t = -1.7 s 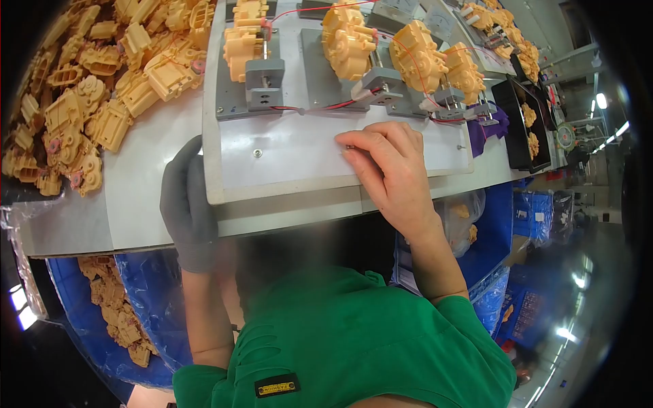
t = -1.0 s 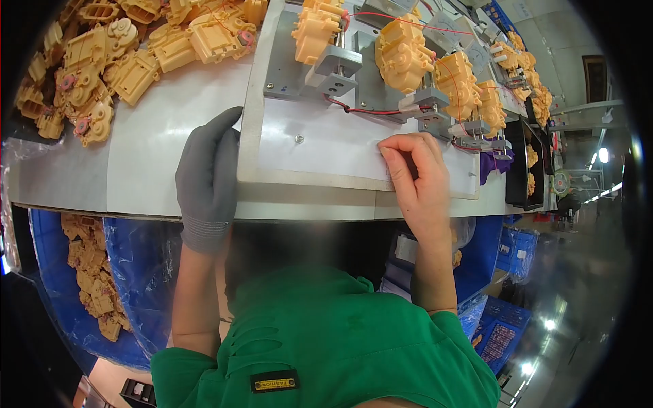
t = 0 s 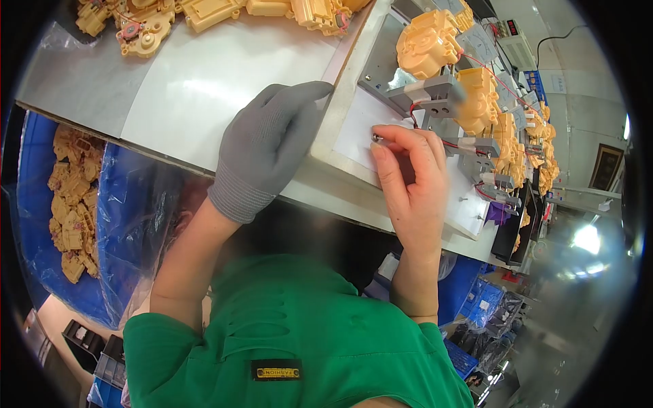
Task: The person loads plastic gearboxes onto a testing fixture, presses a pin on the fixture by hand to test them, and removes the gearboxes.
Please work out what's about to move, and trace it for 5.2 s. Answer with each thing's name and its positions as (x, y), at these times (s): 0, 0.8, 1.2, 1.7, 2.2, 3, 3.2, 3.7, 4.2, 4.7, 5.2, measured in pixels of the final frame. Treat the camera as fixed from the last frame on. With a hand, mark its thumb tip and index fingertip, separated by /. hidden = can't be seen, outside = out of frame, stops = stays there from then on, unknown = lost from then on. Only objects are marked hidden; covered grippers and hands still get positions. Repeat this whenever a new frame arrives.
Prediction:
left hand: (306, 114)/(321, 90) (306, 113)/(321, 88) (303, 113)/(320, 87) (297, 109)/(312, 85) (407, 201)/(443, 186) (428, 187)/(442, 177) (421, 208)/(448, 199) (373, 139)/(378, 124) (375, 135)/(381, 126) (373, 139)/(381, 125) (338, 132)/(338, 105)
right hand: (377, 154)/(383, 137) (383, 143)/(388, 133) (385, 143)/(388, 133) (384, 147)/(393, 137) (464, 208)/(478, 199) (484, 225)/(487, 220) (483, 221)/(482, 217) (468, 219)/(482, 210) (436, 216)/(451, 208) (402, 209)/(426, 193) (442, 185)/(449, 178)

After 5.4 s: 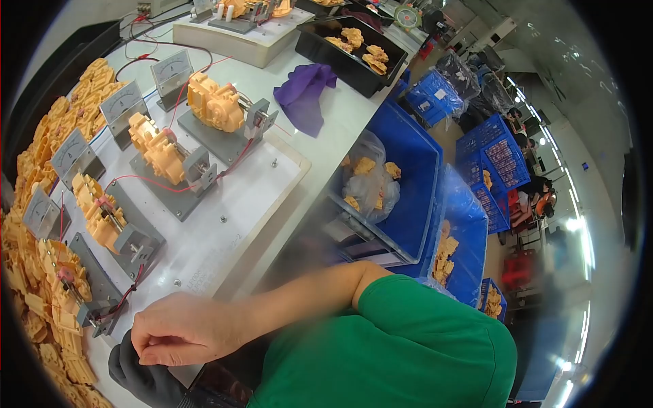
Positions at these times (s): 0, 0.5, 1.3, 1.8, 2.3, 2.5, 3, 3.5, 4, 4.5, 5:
yellow plastic gearbox: (63, 280) (63, 280) (63, 280) (63, 280) (63, 280) (63, 280) (63, 280) (63, 280) (63, 280) (63, 280) (65, 267)
left hand: (136, 348)/(121, 340) (136, 349)/(120, 339) (145, 345)/(130, 337) (144, 344)/(132, 338) (147, 346)/(136, 340) (147, 346)/(136, 340) (145, 345)/(133, 338) (143, 343)/(134, 338) (142, 343)/(135, 339) (54, 294)/(39, 276) (70, 253)/(36, 230)
right hand: (150, 362)/(151, 352) (152, 368)/(158, 352) (157, 355)/(147, 348) (152, 353)/(143, 335) (154, 345)/(139, 331) (153, 343)/(136, 332) (151, 344)/(132, 326) (149, 346)/(129, 322) (148, 346)/(128, 322) (132, 355)/(101, 313) (146, 373)/(110, 339)

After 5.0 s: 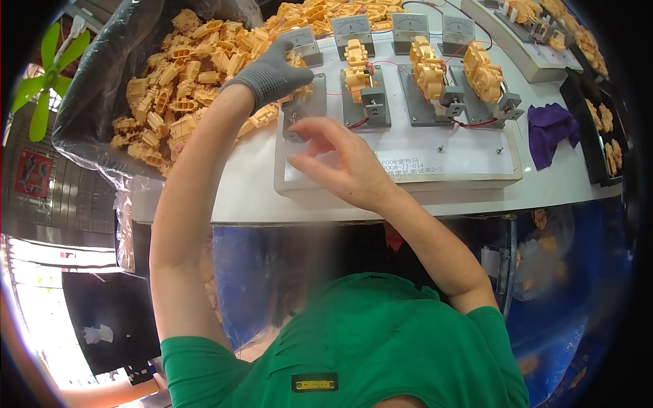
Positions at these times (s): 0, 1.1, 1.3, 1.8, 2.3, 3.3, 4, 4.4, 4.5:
left hand: (312, 75)/(288, 47) (217, 175)/(197, 155) (268, 160)/(260, 140) (264, 168)/(270, 152) stops
right hand: (295, 163)/(296, 130) (393, 130)/(393, 113) (387, 126)/(391, 112) (378, 159)/(377, 147) (375, 154)/(378, 147) (374, 156)/(378, 151) (377, 162)/(375, 149) (379, 161)/(380, 142) (379, 160)/(381, 143)

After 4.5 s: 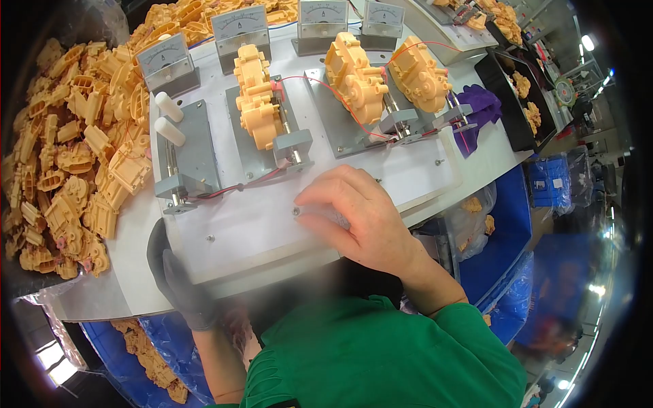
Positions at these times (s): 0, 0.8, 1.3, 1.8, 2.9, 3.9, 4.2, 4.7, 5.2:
left hand: (164, 252)/(161, 223) (144, 253)/(127, 223) (233, 86)/(216, 52) (285, 82)/(258, 45) (105, 325)/(81, 322) (171, 270)/(165, 234) (173, 269)/(166, 235) (170, 270)/(166, 233) (155, 266)/(135, 237)
right hand: (308, 219)/(308, 200) (319, 214)/(327, 181) (318, 211)/(320, 145) (312, 221)/(303, 168) (392, 184)/(392, 177) (384, 182)/(385, 174) (382, 184)/(385, 177) (383, 183)/(383, 176) (391, 187)/(395, 169)

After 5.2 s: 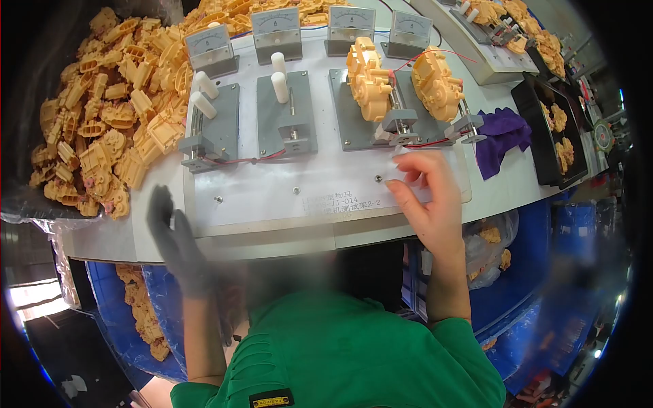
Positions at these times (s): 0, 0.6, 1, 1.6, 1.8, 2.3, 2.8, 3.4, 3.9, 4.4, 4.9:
yellow plastic gearbox: (369, 80) (375, 83) (95, 251) hidden hidden hidden hidden hidden hidden hidden hidden
yellow plastic gearbox: (437, 85) (437, 85) (437, 85) (437, 85) (437, 85) (437, 85) (437, 85) (437, 85) (437, 85) (441, 95) (447, 103)
left hand: (166, 212)/(157, 187) (370, 86)/(387, 84) (98, 277)/(85, 249) (113, 242)/(106, 234) (163, 222)/(164, 210) (182, 224)/(187, 205) (181, 225)/(187, 204) (178, 225)/(187, 205) (272, 75)/(302, 12) (437, 96)/(452, 89) (444, 116)/(456, 101)
right hand: (390, 185)/(396, 168) (394, 172)/(403, 145) (441, 178)/(454, 157) (454, 173)/(452, 169) (455, 174)/(452, 169) (451, 175)/(449, 167) (449, 177)/(448, 168) (442, 181)/(449, 173) (477, 160)/(489, 137) (469, 160)/(471, 149) (478, 155)/(476, 156)

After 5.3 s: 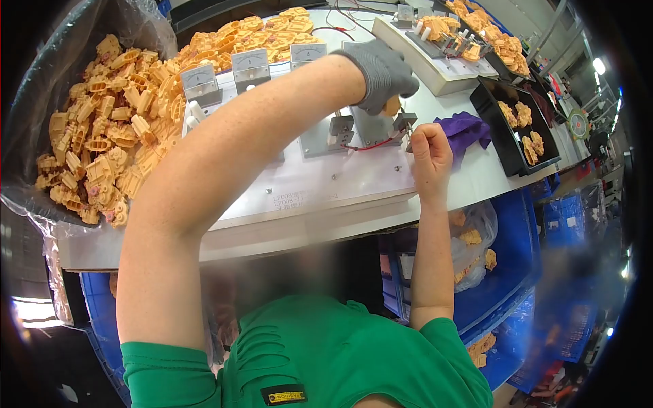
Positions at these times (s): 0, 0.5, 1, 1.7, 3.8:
yellow plastic gearbox: (389, 96) (92, 274) hidden hidden hidden
left hand: (377, 101)/(396, 92) (102, 281)/(85, 265) (120, 311)/(108, 309) (140, 269)/(122, 257) (208, 223)/(210, 204)
right hand: (410, 132)/(412, 139) (420, 156)/(422, 145) (410, 172)/(411, 156) (423, 238)/(421, 230) (589, 226)/(591, 224)

